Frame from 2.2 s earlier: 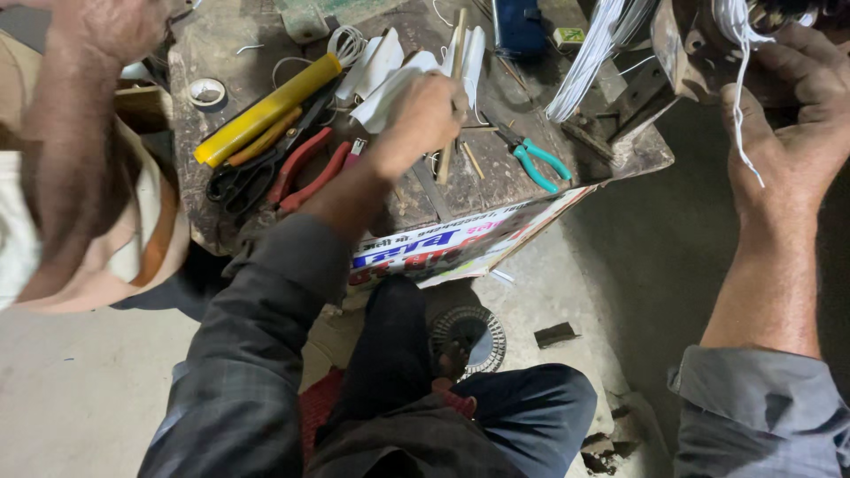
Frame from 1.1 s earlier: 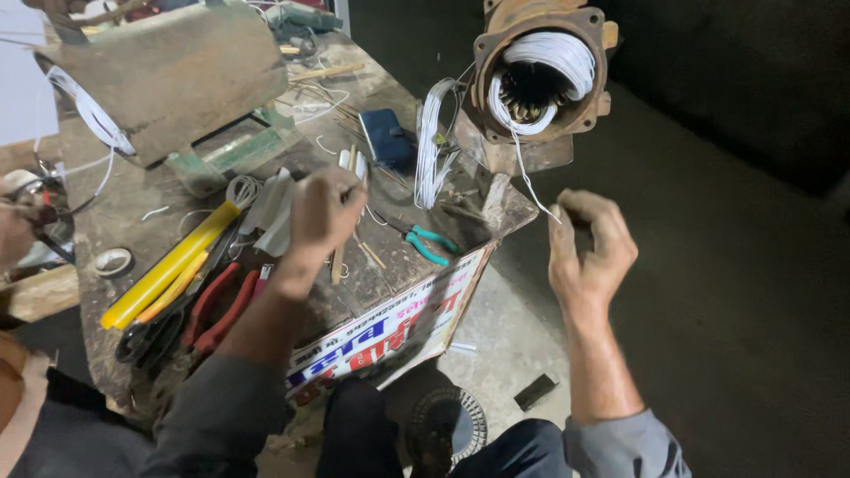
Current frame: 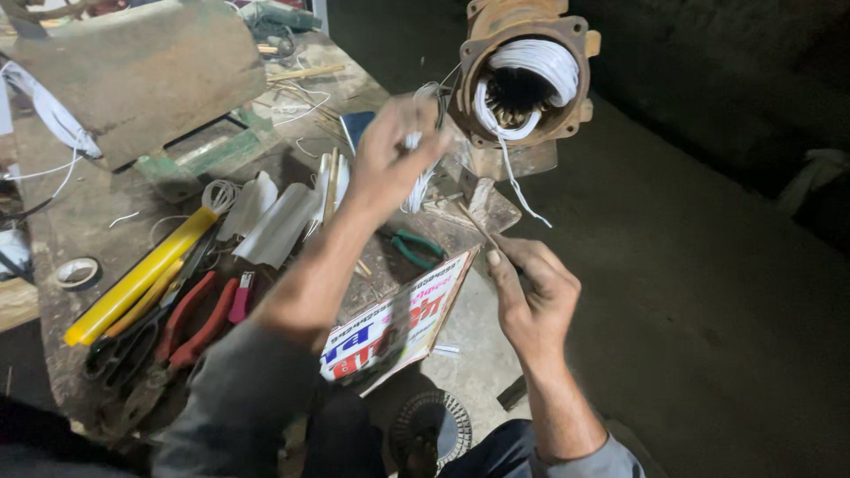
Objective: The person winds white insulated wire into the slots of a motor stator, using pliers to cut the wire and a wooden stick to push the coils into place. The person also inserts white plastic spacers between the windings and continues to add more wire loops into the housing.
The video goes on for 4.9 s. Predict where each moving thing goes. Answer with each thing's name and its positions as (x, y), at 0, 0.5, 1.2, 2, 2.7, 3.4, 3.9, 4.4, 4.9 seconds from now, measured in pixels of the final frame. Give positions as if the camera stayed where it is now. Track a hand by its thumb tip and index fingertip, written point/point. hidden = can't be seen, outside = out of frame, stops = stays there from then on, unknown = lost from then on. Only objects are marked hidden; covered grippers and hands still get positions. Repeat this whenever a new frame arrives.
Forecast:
thin wooden stick: (481, 228) (575, 245) (574, 130) hidden hidden hidden hidden hidden hidden
left hand: (446, 141)/(432, 109) (483, 75)/(500, 33) (529, 98)/(541, 49) (605, 69)/(587, 34) (608, 67)/(589, 31) (608, 69)/(588, 32) (606, 78)/(591, 29) (595, 88)/(584, 30) (602, 88)/(587, 38)
right hand: (492, 255)/(497, 244) (586, 266)/(598, 267) (590, 149)/(605, 149) (566, 119)/(571, 104) (562, 120)/(567, 106) (563, 123)/(568, 111) (559, 108)/(565, 104) (571, 110)/(576, 107) (573, 120)/(577, 112)

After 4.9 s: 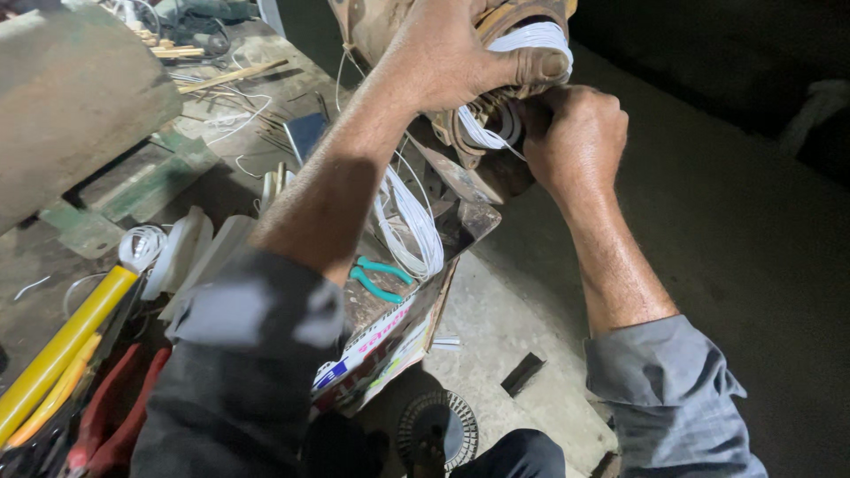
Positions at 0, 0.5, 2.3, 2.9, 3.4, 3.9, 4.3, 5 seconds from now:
teal-handled needle-nose pliers: (369, 274) (369, 274) hidden (502, 319) (596, 188) (547, 141) (546, 152) (566, 165)
rusty motor stator with white windings: (465, 53) (456, 54) hidden hidden (487, 74) (477, 56) (476, 58) (465, 60)
left hand: (559, 82)/(535, 10) (570, 60)/outside unknown
right hand: (533, 113)/(538, 103) (525, 111)/(531, 108) (383, 323)/(381, 288) (516, 352)/(484, 327) (598, 209)/(617, 163) (565, 143)/(583, 115) (556, 140)/(579, 121) (559, 135)/(582, 134)

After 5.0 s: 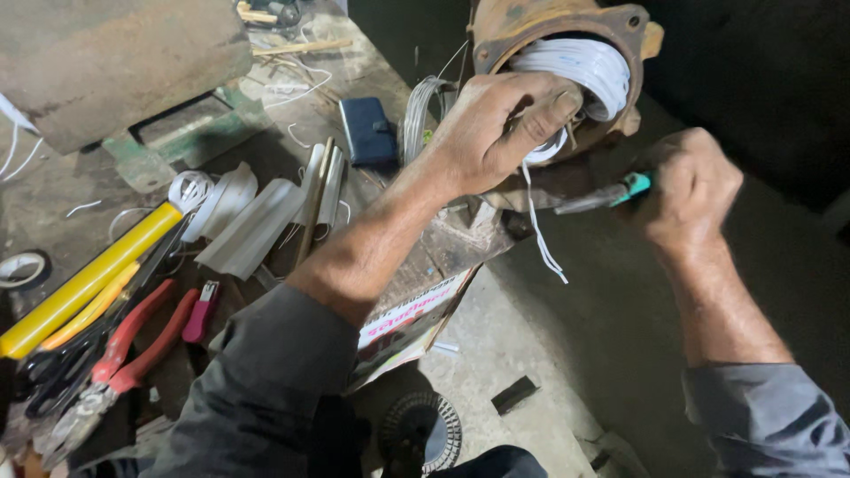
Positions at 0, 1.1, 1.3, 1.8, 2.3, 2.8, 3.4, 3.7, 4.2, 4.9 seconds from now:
teal-handled needle-nose pliers: (624, 191) (603, 151) (612, 192) (598, 154) (692, 221) (675, 264) (644, 240) (644, 251) (669, 214) (577, 125)
rusty motor stator with white windings: (563, 66) (563, 71) (563, 71) (561, 72) (556, 68) (576, 70) (566, 71) (567, 72) (555, 71) (544, 66)
left hand: (569, 107)/(573, 100) (570, 116)/(573, 102) (569, 116)/(574, 103) (570, 117)/(573, 103) (536, 108)/(559, 115) (549, 130)/(551, 108) (539, 97)/(535, 58) (542, 99)/(547, 73) (533, 102)/(536, 95) (530, 99)/(535, 90)
right hand: (624, 160)/(650, 163) (624, 157)/(660, 153) (624, 160)/(648, 158) (633, 167)/(654, 162) (637, 228)/(677, 218) (626, 260)/(663, 260) (607, 237)/(643, 238) (608, 257)/(641, 251) (650, 242)/(675, 248) (595, 167)/(623, 144)

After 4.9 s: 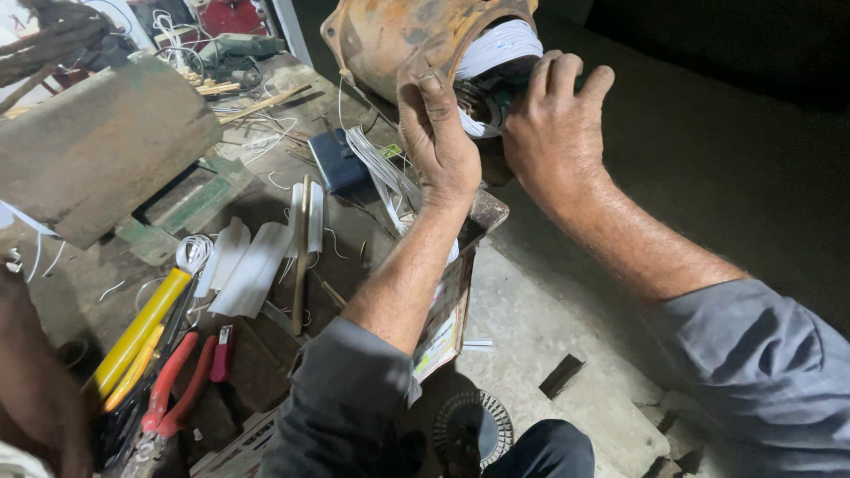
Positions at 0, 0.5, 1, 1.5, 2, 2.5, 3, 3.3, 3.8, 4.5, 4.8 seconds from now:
teal-handled needle-nose pliers: (502, 93) (486, 95) (593, 120) (611, 123) (612, 124) (620, 146) (590, 184) (564, 174) (523, 123) (543, 117) (540, 119)
rusty motor stator with white windings: (438, 50) (435, 52) (446, 51) (440, 54) (443, 53) (457, 64) (449, 76) (454, 67) (454, 63) (460, 63) (464, 61)
left hand: (432, 82)/(442, 73) (433, 82)/(443, 72) (418, 85)/(437, 73) (458, 79)/(445, 59) (460, 102)/(442, 48) (429, 102)/(408, 37) (396, 91)/(384, 26) (400, 88)/(383, 19) (401, 89)/(384, 19) (407, 92)/(390, 23) (409, 92)/(394, 21)
right hand: (530, 125)/(548, 97) (516, 126)/(539, 118) (624, 145)/(638, 147) (623, 165)/(650, 148) (618, 159)/(634, 134) (620, 180)/(634, 152) (596, 209)/(612, 197) (578, 161)/(604, 139) (540, 134)/(570, 110) (582, 121)/(598, 111) (589, 127)/(596, 112)

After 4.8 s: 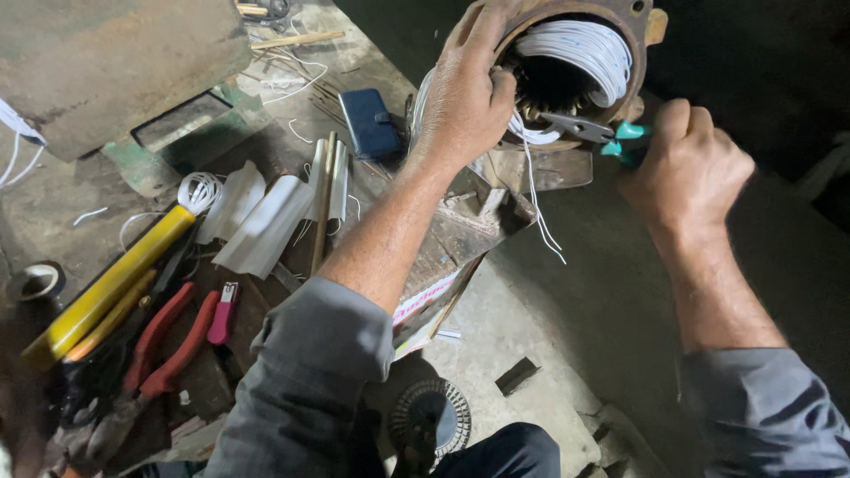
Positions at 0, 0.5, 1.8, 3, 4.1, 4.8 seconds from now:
teal-handled needle-nose pliers: (611, 137) (681, 143) (692, 214) (656, 115) (656, 119) (678, 221)
left hand: (495, 76)/outside (497, 76)/outside (530, 114)/(535, 40) (560, 97)/(586, 23) (545, 93)/(560, 22) (534, 89)/(556, 11)
right hand: (658, 157)/(675, 145) (677, 165)/(714, 150) (663, 227)/(668, 241) (691, 138)/(698, 132) (692, 147)/(697, 126) (666, 249)/(693, 256)

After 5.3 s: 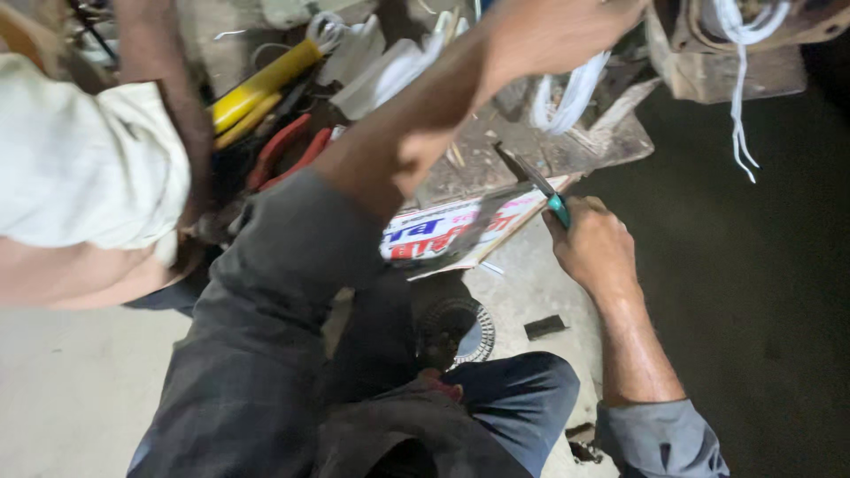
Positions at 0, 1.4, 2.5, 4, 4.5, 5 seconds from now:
teal-handled needle-nose pliers: (552, 199) (514, 146) (537, 153) stops
rusty motor stator with white windings: (737, 16) (737, 16) (737, 16) outside stops
left hand: (603, 17)/(620, 3) (404, 123)/(400, 111) (568, 135)/(563, 130) outside outside outside
right hand: (549, 217)/(566, 218) (515, 179)/(539, 168) (580, 177)/(597, 161) outside/(732, 16) outside outside

